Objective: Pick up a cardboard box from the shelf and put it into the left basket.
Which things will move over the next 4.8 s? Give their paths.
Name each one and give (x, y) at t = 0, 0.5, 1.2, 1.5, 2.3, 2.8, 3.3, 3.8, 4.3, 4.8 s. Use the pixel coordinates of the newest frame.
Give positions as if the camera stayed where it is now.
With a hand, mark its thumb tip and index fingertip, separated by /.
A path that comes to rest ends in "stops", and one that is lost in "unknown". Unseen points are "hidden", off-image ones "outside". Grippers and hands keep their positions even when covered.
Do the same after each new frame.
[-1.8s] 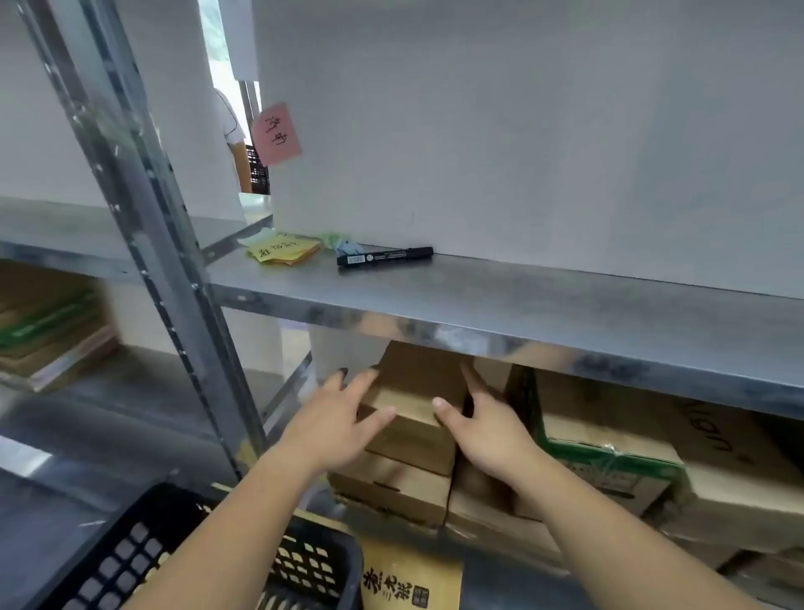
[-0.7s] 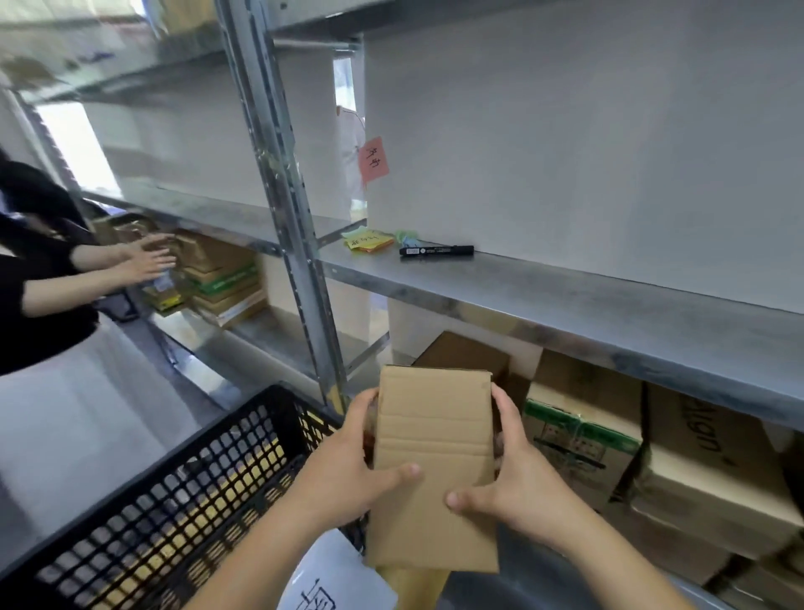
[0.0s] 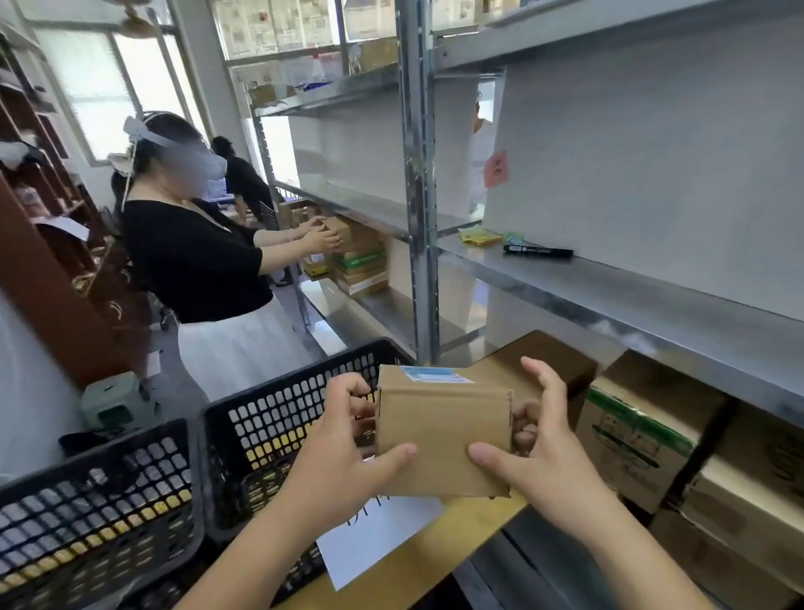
small cardboard box with blue note: (443, 434) (313, 427) (192, 404) (239, 422) (273, 458) (273, 469) (270, 462) (264, 460) stops
left hand: (411, 444)/(382, 394) (308, 514)/(292, 444) (189, 455)/(177, 397) (243, 463)/(227, 425) (279, 480)/(256, 445) (273, 493)/(255, 451) (273, 481)/(259, 437) (324, 433)/(328, 378) (420, 405)/(434, 354) (487, 379)/(495, 352)
right hand: (472, 452)/(517, 363) (343, 513)/(335, 425) (223, 454)/(211, 391) (263, 463)/(259, 401) (300, 475)/(276, 432) (295, 481)/(277, 436) (297, 464)/(284, 420) (345, 407)/(359, 366) (449, 395)/(477, 367) (508, 382)/(545, 367)

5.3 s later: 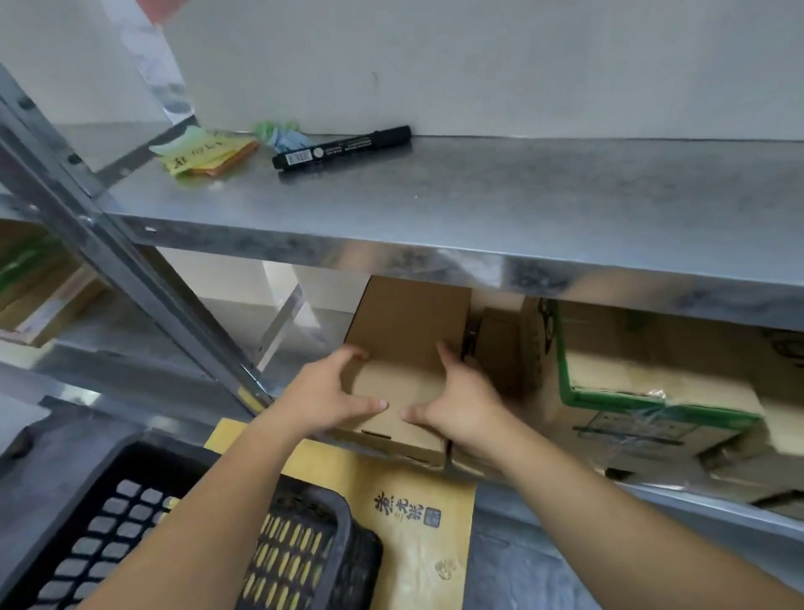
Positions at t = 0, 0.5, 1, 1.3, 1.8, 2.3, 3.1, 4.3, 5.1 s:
flat cardboard mailer box with blue note: (402, 365) (369, 435) outside outside outside hidden hidden hidden hidden
left hand: (388, 405)/(368, 358) (323, 436)/(300, 402) outside/(122, 533) outside outside unknown
right hand: (397, 414)/(443, 336) (387, 428)/(413, 361) (399, 597)/(402, 420) (682, 503)/(561, 553) outside outside unknown

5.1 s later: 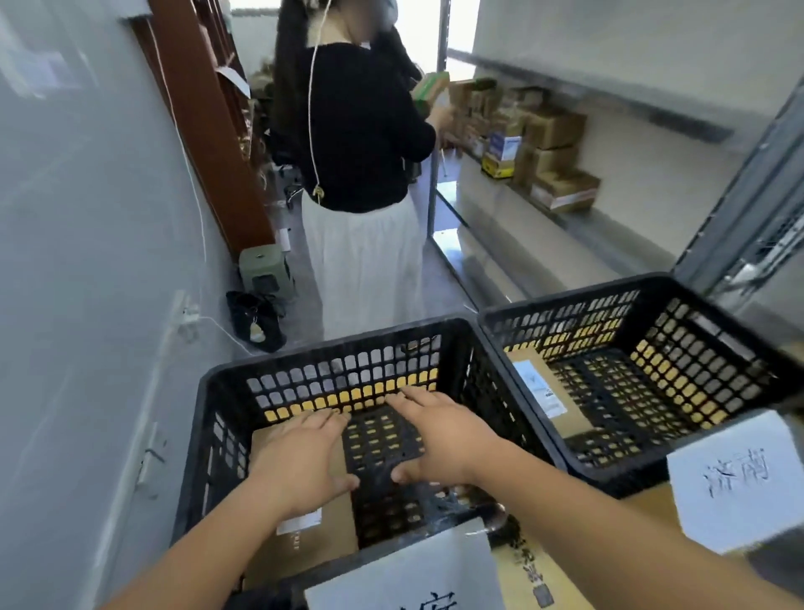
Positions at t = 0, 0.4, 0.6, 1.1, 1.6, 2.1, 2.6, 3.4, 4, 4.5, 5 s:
left hand: (366, 473)/(351, 402) (515, 459)/(499, 378) (647, 481)/(623, 394) outside outside outside outside outside outside outside outside
right hand: (392, 473)/(387, 386) (533, 465)/(534, 375) (654, 488)/(655, 390) outside outside outside outside outside outside outside outside

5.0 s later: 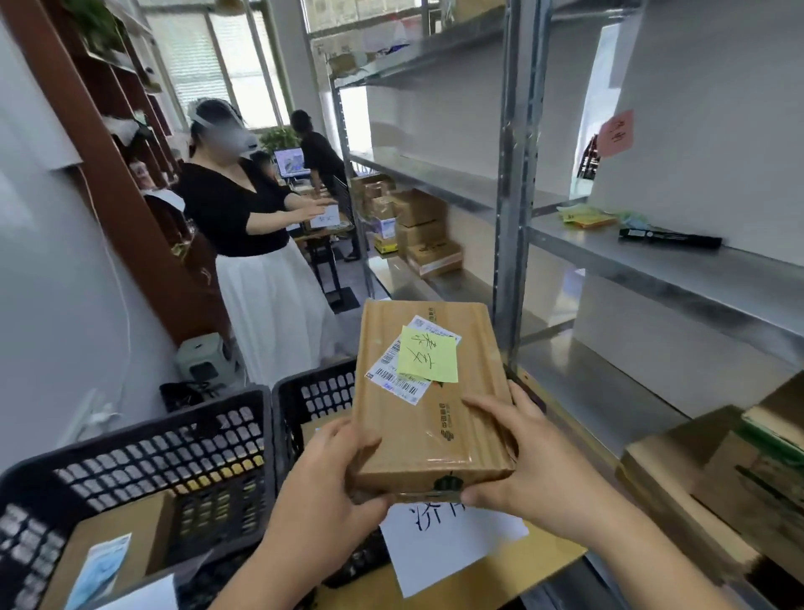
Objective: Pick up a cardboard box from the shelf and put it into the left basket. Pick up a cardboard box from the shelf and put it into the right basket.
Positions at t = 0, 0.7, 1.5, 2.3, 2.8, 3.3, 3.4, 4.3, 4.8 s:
cardboard box with green leaf tape and yellow-green note: (430, 396) (107, 492) (92, 518) (102, 570) (103, 570) (111, 549) stops
left hand: (399, 498)/(382, 433) outside (21, 583)/(20, 503) outside/(40, 564) outside/(16, 585) (21, 577)/(58, 501) (58, 549)/(82, 473) (500, 515)/(527, 443) (700, 483)/(753, 426)
right hand: (457, 505)/(459, 391) outside/(69, 489) (72, 559)/(98, 470) outside/(83, 523) outside/(82, 535) (66, 559)/(112, 478) (86, 548)/(136, 466) (557, 532)/(603, 465) (771, 498)/outside

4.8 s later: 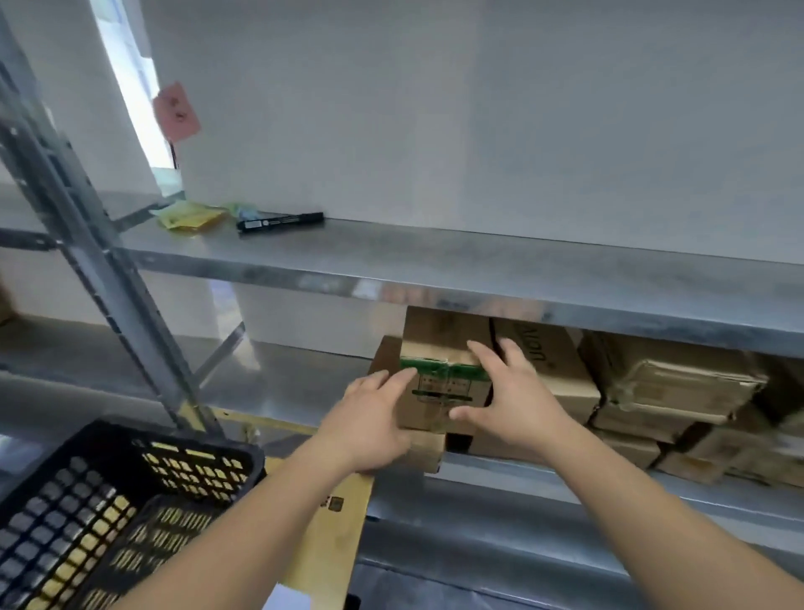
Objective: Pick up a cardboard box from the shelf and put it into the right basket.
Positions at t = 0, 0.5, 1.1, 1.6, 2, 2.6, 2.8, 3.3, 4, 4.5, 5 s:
tall cardboard box with green edge and blue notes: (446, 367) (444, 366) (440, 378) (456, 475) (453, 598) outside outside hidden hidden outside outside
left hand: (409, 432)/(414, 363) (432, 378)/(435, 313) (434, 361)/(420, 341) (481, 552)/(379, 417) outside/(391, 563) outside outside unknown
right hand: (446, 411)/(470, 338) (452, 390)/(462, 316) (446, 415)/(451, 338) (474, 501)/(488, 381) (465, 604)/(463, 488) outside outside outside unknown

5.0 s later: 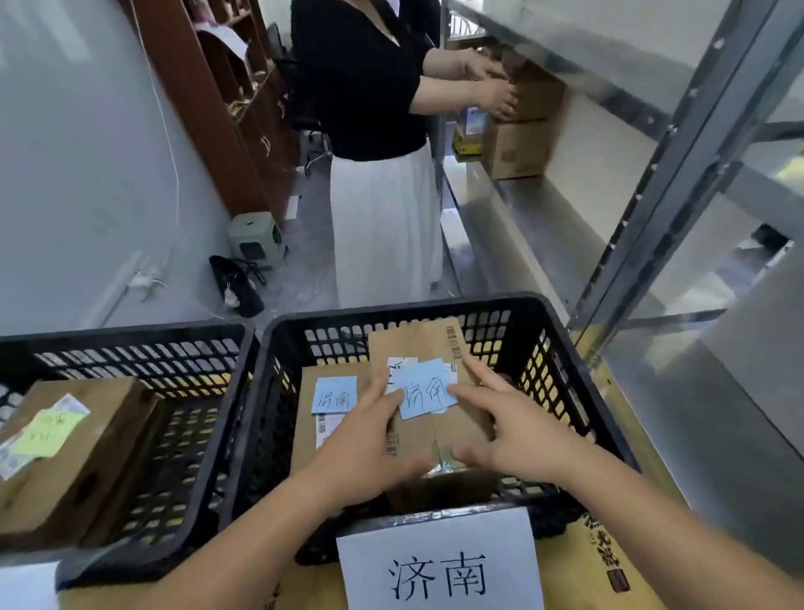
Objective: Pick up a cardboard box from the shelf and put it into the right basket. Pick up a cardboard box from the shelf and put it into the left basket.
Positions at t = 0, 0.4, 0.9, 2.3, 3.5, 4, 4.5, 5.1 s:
left hand: (434, 459)/(406, 376) (431, 451)/(404, 382) (411, 450)/(391, 388) outside outside outside outside/(784, 573) outside
right hand: (448, 455)/(445, 379) (445, 452)/(436, 388) (431, 448)/(427, 386) outside outside outside outside outside

